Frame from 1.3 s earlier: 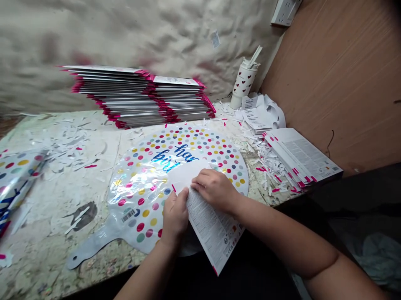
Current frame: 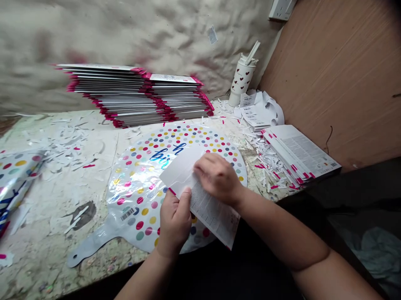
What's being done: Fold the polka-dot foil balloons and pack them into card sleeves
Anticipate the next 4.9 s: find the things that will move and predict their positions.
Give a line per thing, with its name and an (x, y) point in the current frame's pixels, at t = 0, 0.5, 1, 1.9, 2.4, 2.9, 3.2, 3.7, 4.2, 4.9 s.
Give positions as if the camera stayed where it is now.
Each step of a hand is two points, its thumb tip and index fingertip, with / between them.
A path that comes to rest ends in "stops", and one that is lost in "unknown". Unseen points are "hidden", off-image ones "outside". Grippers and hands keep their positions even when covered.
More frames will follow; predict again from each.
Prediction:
white and pink card sleeve: (200, 196) (183, 179) (200, 180) (199, 172) (190, 172) (206, 170) (230, 142) (176, 77) (171, 77) (171, 77)
polka-dot foil balloon: (166, 175) (166, 175) (166, 175) (166, 175) (166, 175) (166, 175) (166, 175) (166, 175) (183, 170) (193, 169)
left hand: (186, 187)/(187, 177) (179, 200)/(154, 176) (193, 220)/(200, 212) (193, 210)/(199, 215) (186, 195)/(190, 195) (186, 196)/(172, 165) (194, 149)/(196, 130) (180, 86)/(185, 84) (209, 226)/(210, 223) (143, 221)/(155, 206)
right hand: (206, 165)/(202, 165) (207, 181)/(192, 173) (211, 218)/(205, 207) (208, 197)/(201, 187) (199, 208)/(192, 191) (237, 172)/(238, 143) (251, 137)/(247, 127) (247, 160)/(243, 159) (228, 208)/(213, 205) (214, 196)/(209, 200)

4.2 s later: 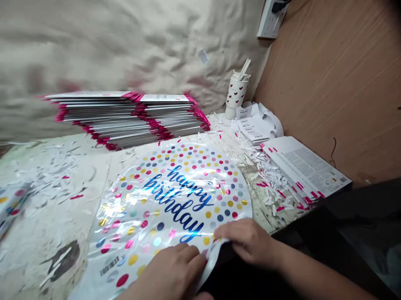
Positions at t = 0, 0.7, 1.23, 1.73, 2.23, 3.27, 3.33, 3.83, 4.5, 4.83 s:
polka-dot foil balloon: (175, 204) (190, 194) (190, 209) (191, 188) (183, 183) (188, 184) (188, 184) (180, 185) (158, 182) (157, 180)
left hand: (208, 278)/(209, 271) (131, 270)/(146, 246) (128, 286)/(147, 256) (97, 248)/(113, 234) (119, 201)/(114, 206) (171, 225)/(163, 200) (174, 224)/(165, 198) (211, 227)/(192, 196) (139, 236)/(143, 227) (150, 239)/(150, 236)
right hand: (230, 246)/(212, 243) (213, 231)/(207, 237) (255, 234)/(236, 215) (256, 197)/(246, 194) (246, 189)/(251, 194) (213, 204)/(219, 180) (235, 188)/(246, 171) (213, 165)/(222, 149) (147, 223)/(142, 207) (142, 213)/(142, 213)

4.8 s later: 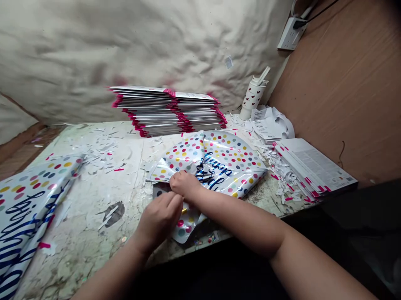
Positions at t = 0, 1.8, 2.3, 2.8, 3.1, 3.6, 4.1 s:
polka-dot foil balloon: (182, 163) (217, 116) (198, 191) (197, 187) (218, 158) (215, 166) (203, 171)
polka-dot foil balloon: (216, 175) (171, 202) (183, 166) stops
left hand: (183, 201)/(180, 201) (199, 198)/(199, 179) (150, 180)/(145, 170) (170, 221)/(179, 209) (214, 194)/(218, 191) (225, 182)/(227, 176) (209, 205)/(208, 201)
right hand: (172, 184)/(171, 185) (247, 118)/(243, 119) (216, 215)/(209, 210) (209, 209)/(201, 207) (242, 160)/(239, 160) (258, 159)/(261, 157) (207, 193)/(196, 184)

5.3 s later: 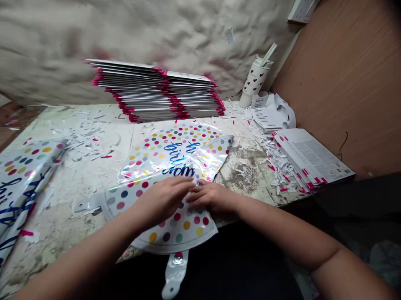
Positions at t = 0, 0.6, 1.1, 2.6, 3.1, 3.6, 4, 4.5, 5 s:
polka-dot foil balloon: (166, 212) (169, 193) (158, 199) (189, 172) (186, 177) (195, 172) (202, 179) (180, 191) (186, 191)
white and pink card sleeve: hidden hidden hidden (313, 154) (313, 154) (313, 154) (313, 146) (224, 167) (228, 176)
left hand: (187, 198)/(196, 192) (149, 187)/(153, 173) (187, 234)/(185, 203) (180, 187)/(181, 195) (176, 177)/(174, 183) (191, 172)/(180, 177) (203, 186)/(199, 175) (169, 193)/(173, 180) (167, 184)/(165, 167)
right hand: (197, 207)/(187, 209) (195, 171)/(200, 179) (182, 192)/(179, 174) (205, 176)/(204, 181) (186, 183)/(185, 166) (215, 160)/(217, 141) (308, 153)/(306, 149) (206, 191)/(203, 160) (196, 184)/(194, 181)

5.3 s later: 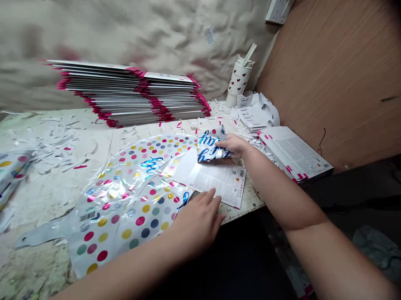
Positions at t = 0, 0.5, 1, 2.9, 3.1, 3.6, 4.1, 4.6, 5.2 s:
polka-dot foil balloon: (213, 145) (202, 158) (196, 168) hidden hidden hidden hidden hidden hidden
white and pink card sleeve: (213, 179) (193, 220) (197, 229) (178, 185) (182, 172) (197, 221) (204, 221) (195, 207) (207, 219)
left hand: (224, 215)/(223, 198) (192, 205)/(191, 209) (205, 187)/(196, 194) (181, 197)/(180, 178) (179, 195)/(160, 167) (177, 196)/(180, 201) (187, 201)/(186, 214) (178, 197)/(179, 206) (194, 199)/(192, 213)
right hand: (214, 145)/(214, 143) (204, 157)/(202, 155) (203, 162)/(200, 163) (203, 193)/(194, 187) (202, 189)/(193, 178) (200, 171)/(197, 174) (194, 193)/(191, 195) (228, 164)/(226, 168) (208, 185)/(209, 189)

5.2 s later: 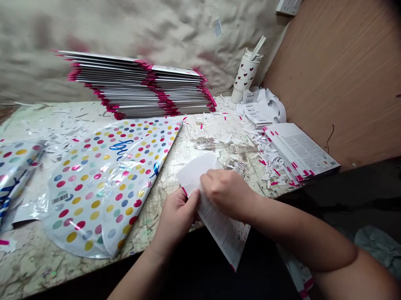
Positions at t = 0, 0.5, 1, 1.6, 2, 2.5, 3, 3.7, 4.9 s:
polka-dot foil balloon: (110, 183) (110, 183) (110, 183) (110, 183) (110, 183) (110, 183) (110, 183) (110, 183) (109, 173)
white and pink card sleeve: (214, 208) (204, 162) (190, 178) (194, 183) (193, 177) (192, 176) (193, 165) (191, 129) (161, 64)
left hand: (201, 189)/(199, 203) (184, 194)/(154, 167) (168, 185)/(169, 184) (191, 224)/(201, 212) (186, 206)/(191, 199) (181, 199)/(185, 200) (182, 191)/(186, 193) unknown
right hand: (214, 177)/(215, 181) (214, 189)/(199, 179) (227, 180)/(212, 162) (215, 218)/(208, 211) (207, 207)/(199, 197) (208, 208)/(198, 200) (191, 201)/(187, 191) (217, 135)/(213, 126) (196, 174)/(184, 177)

